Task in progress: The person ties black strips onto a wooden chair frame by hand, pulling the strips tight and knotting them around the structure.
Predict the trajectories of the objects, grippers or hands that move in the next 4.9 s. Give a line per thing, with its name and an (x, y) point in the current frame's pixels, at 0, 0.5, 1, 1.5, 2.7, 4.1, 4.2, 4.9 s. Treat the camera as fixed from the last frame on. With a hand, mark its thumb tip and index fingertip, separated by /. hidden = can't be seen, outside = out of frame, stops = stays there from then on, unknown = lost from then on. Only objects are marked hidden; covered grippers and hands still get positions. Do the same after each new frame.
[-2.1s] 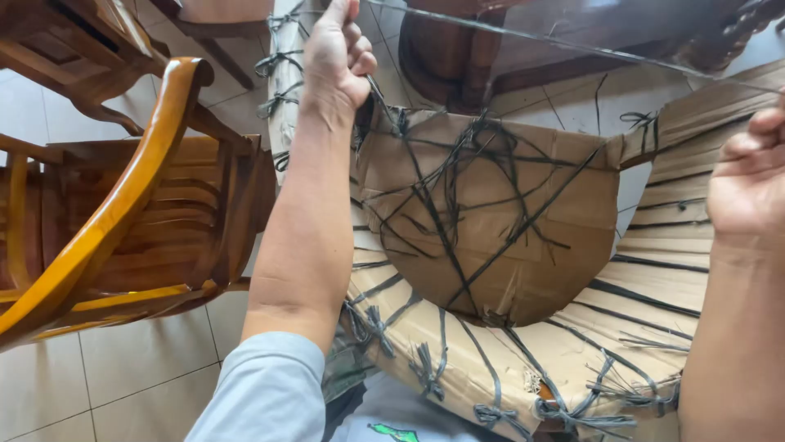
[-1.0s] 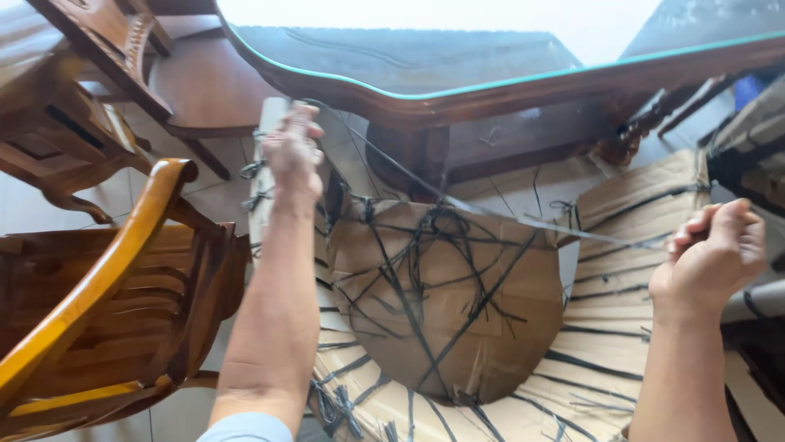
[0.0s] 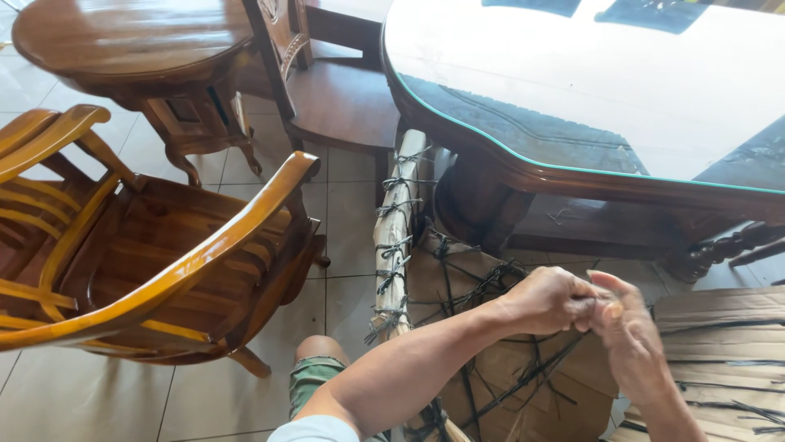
black plastic strip: (591, 303) (517, 270) (411, 290) (402, 311) (366, 229) (412, 191) (414, 188) (404, 196)
left hand: (598, 309)/(596, 319) (487, 253)/(486, 261) (356, 278)/(360, 276) (379, 313)/(381, 313) (340, 205)/(346, 204) (403, 192)/(400, 196) stops
right hand: (605, 306)/(589, 279) (552, 286)/(543, 295) (446, 286)/(446, 291) (409, 312)/(406, 313) (449, 240)/(448, 253) (424, 178)/(423, 190) (432, 173)/(428, 185) (403, 208)/(404, 189)

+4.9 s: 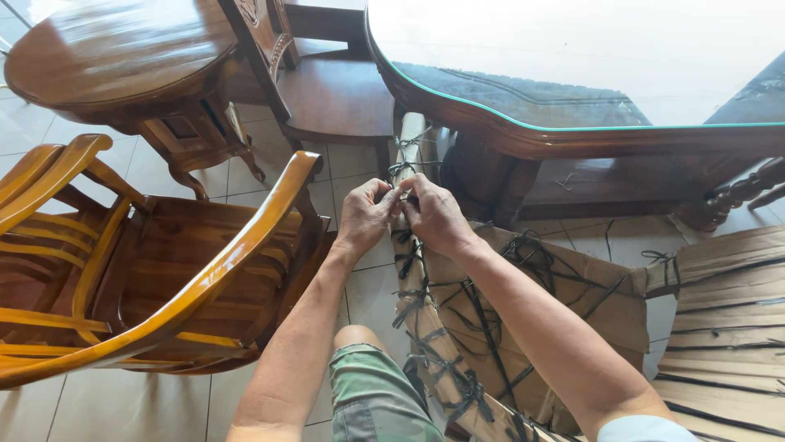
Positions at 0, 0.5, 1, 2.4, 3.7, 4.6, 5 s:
black plastic strip: (402, 194) (395, 197) (394, 203) (424, 201) (409, 193) stops
left hand: (399, 189)/(399, 197) (387, 189)/(390, 199) (377, 183)/(383, 186) (412, 204)/(412, 201) (409, 191)/(407, 195) (403, 185)/(405, 195) (400, 186)/(393, 181)
right hand: (403, 207)/(401, 187) (393, 205)/(397, 206) (403, 200)/(404, 207) (438, 193)/(437, 205) (413, 193)/(410, 200) (403, 198)/(405, 193) (406, 200)/(405, 193)

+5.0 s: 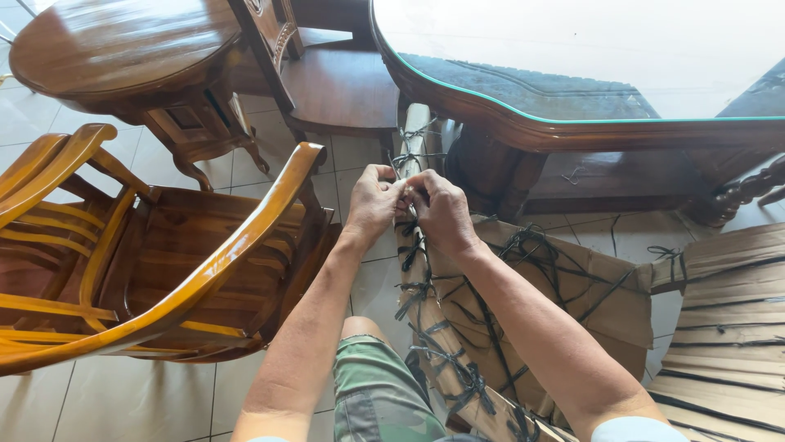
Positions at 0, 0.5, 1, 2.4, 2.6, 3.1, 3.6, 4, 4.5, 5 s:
left hand: (403, 182)/(396, 177) (402, 203)/(391, 164) (404, 203)/(402, 196) (396, 199)/(392, 197) (392, 202)/(391, 201) (454, 216)/(448, 198) (646, 242)/(637, 229) (641, 221)/(626, 249) (596, 238)/(568, 275) (599, 193)/(563, 212)
right hand: (408, 197)/(407, 190) (416, 199)/(413, 195) (415, 199)/(412, 201) (422, 192)/(421, 195) (426, 196)/(426, 200) (489, 224)/(487, 190) (606, 264)/(620, 190) (585, 248)/(589, 233) (575, 279)/(573, 251) (577, 242)/(573, 241)

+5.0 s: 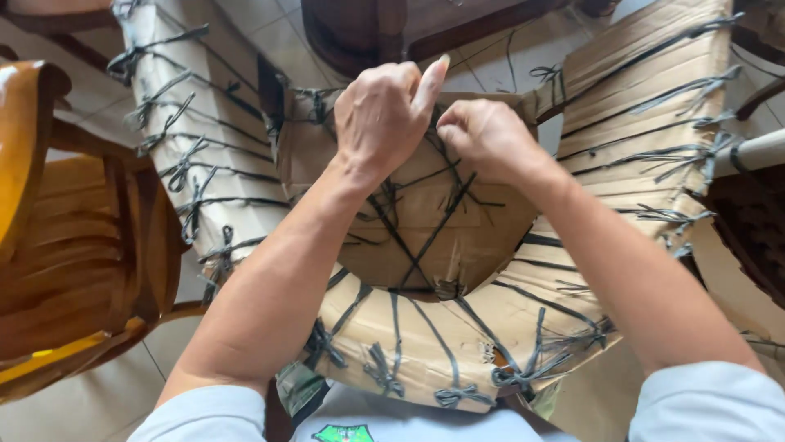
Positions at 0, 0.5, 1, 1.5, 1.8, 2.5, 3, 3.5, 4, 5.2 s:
bunch of black plastic strips: (432, 153) (439, 175) (412, 135) (399, 108) (416, 103) (456, 88) (452, 112) (441, 105) (454, 104) (457, 130)
left hand: (440, 65)/(409, 102) (381, 41)/(384, 78) (414, 60)/(397, 117) (400, 33)/(415, 66) (431, 41)/(439, 88) (426, 88)/(430, 74) (433, 95)/(443, 95) (430, 76)/(443, 104) (440, 92)/(443, 122) (465, 121)/(463, 125)
right hand: (446, 133)/(445, 131) (395, 188)/(403, 182) (427, 127)/(430, 131) (446, 209)/(442, 206) (471, 100)/(484, 29) (495, 77)/(494, 107) (462, 112)/(461, 141) (451, 131)/(451, 151) (472, 131)/(469, 58) (463, 120)/(445, 98)

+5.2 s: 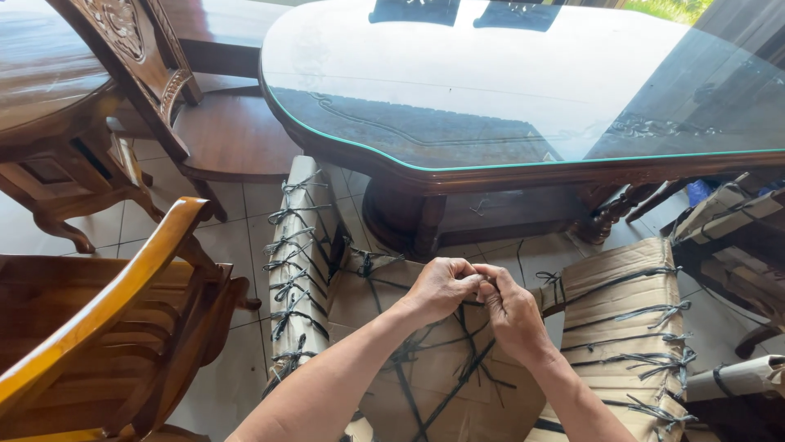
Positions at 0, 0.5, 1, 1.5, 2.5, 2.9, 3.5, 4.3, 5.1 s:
bunch of black plastic strips: (478, 289) (486, 290) (487, 291) (499, 283) (482, 221) (492, 286) (503, 263) (499, 246) (468, 240)
left hand: (484, 283)/(482, 286) (483, 286)/(482, 287) (487, 288)/(488, 289) (486, 285)/(486, 286) (395, 201)/(397, 226) (488, 292)/(486, 307) (421, 268)/(416, 275) (410, 242)/(413, 246) (295, 201)/(325, 203)
right hand: (484, 282)/(473, 266) (491, 278)/(488, 293) (490, 282)/(490, 305) (522, 262)/(515, 297) (610, 255)/(598, 262) (499, 277)/(491, 290) (625, 259)/(614, 260) (644, 269)/(633, 264) (641, 269)/(630, 264)

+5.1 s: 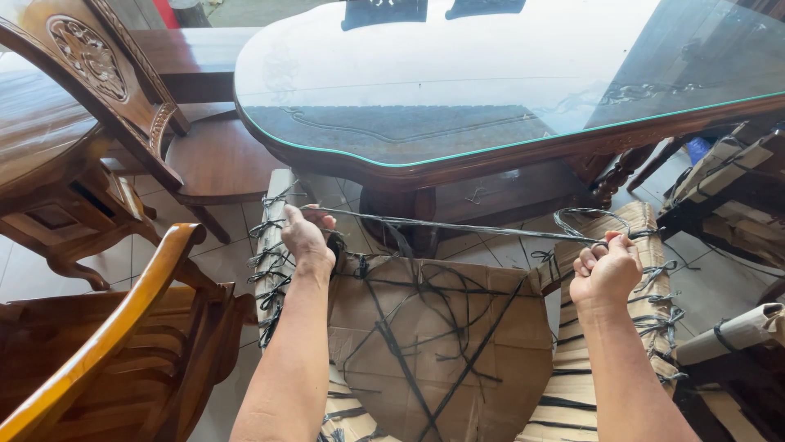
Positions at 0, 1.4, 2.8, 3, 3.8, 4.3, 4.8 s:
bunch of black plastic strips: (454, 227) (367, 243) (504, 263) (501, 270) (483, 230) (538, 245) (465, 275)
left hand: (283, 207)/(313, 206) outside (473, 309)/(473, 263) (488, 300)/(487, 305) (386, 216)/(376, 238) (356, 213)/(338, 212) (457, 281)/(466, 272)
right hand: (631, 237)/(618, 233) (524, 288)/(526, 292) (536, 227)/(524, 242) (542, 227)/(529, 239) (616, 217)/(617, 221) (597, 219)/(590, 221) (471, 272)/(469, 282)

